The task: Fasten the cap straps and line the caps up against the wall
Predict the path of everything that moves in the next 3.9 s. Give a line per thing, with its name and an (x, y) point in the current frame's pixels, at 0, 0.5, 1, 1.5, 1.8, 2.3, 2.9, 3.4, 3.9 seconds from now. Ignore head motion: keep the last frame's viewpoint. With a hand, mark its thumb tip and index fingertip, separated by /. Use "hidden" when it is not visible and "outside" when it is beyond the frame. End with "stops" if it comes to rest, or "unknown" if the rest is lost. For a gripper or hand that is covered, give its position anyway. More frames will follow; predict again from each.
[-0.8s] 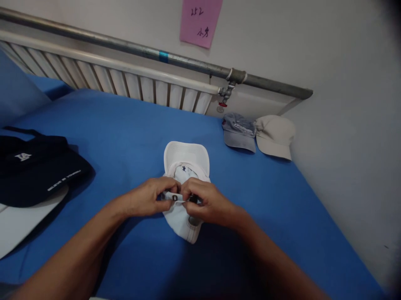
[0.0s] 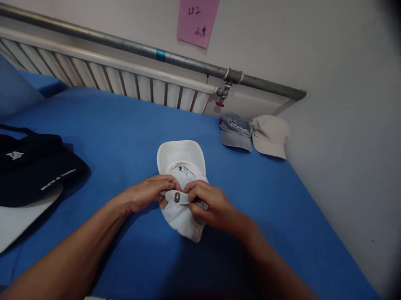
white cap with pony logo: (182, 188) (184, 188) (202, 198) (207, 239) (200, 258) (200, 276) (195, 282) (187, 281) (184, 282)
left hand: (178, 186)/(181, 191) (175, 204)/(178, 206) (203, 196)/(201, 185) (204, 223)/(212, 209) (198, 237)/(210, 224) (205, 246)/(215, 239) (192, 257)/(194, 247) (187, 257)/(193, 253) (193, 283)/(201, 268)
right hand: (193, 204)/(189, 206) (191, 210)/(189, 218) (213, 214)/(210, 222) (230, 247)/(225, 259) (224, 273)/(220, 285) (227, 283)/outside (218, 280)/(217, 281) (209, 274)/(208, 283) (206, 275)/(208, 291)

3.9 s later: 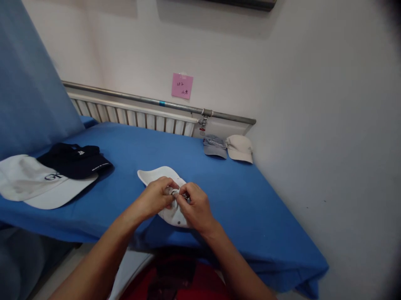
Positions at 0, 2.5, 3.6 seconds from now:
white cap with pony logo: (169, 195) (183, 215) (182, 207)
left hand: (174, 196)/(178, 192) (156, 152)/(155, 148) (162, 185)/(166, 181)
right hand: (180, 193)/(180, 197) (194, 232)/(190, 219) (201, 198)/(201, 192)

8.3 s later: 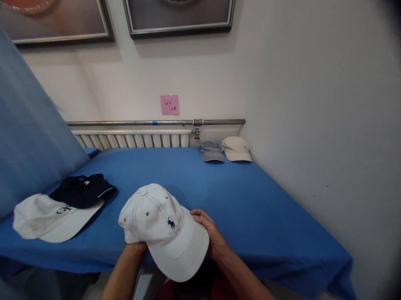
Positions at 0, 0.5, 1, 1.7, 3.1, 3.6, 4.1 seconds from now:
left hand: (134, 215)/(140, 207) (134, 215)/(139, 205) (133, 218)/(140, 207) (134, 217)/(135, 215) (133, 219)/(133, 216) (134, 219)/(137, 210) (132, 217)/(139, 209)

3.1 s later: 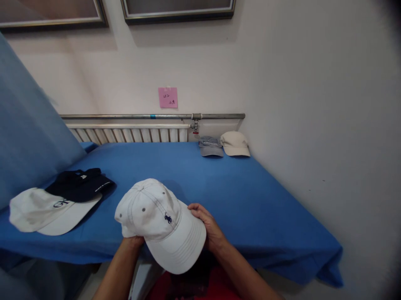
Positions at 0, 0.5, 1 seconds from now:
left hand: (131, 212)/(132, 209) (132, 212)/(135, 204) (131, 211)/(137, 203)

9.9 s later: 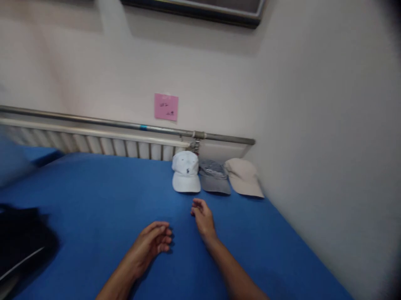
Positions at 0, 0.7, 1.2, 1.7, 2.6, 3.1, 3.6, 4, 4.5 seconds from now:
dark navy cap: (24, 246) outside (136, 181) (180, 237) (166, 245) (161, 249) (146, 243) (146, 234) (147, 233)
left hand: (170, 224)/(170, 223) (9, 258)/(7, 263) (123, 220)/(120, 218) (139, 210)/(140, 204) (157, 255)/(161, 236) (152, 257)/(152, 262) (138, 243)/(139, 240) (125, 225)/(126, 228) (124, 222)/(126, 218)
right hand: (195, 207)/(195, 201) (182, 229)/(179, 224) (192, 220)/(190, 209) (191, 224)/(185, 220) (187, 248)/(183, 241) (211, 288)/(205, 285) (158, 230)/(150, 228) (144, 220)/(141, 221) (147, 224)/(146, 229)

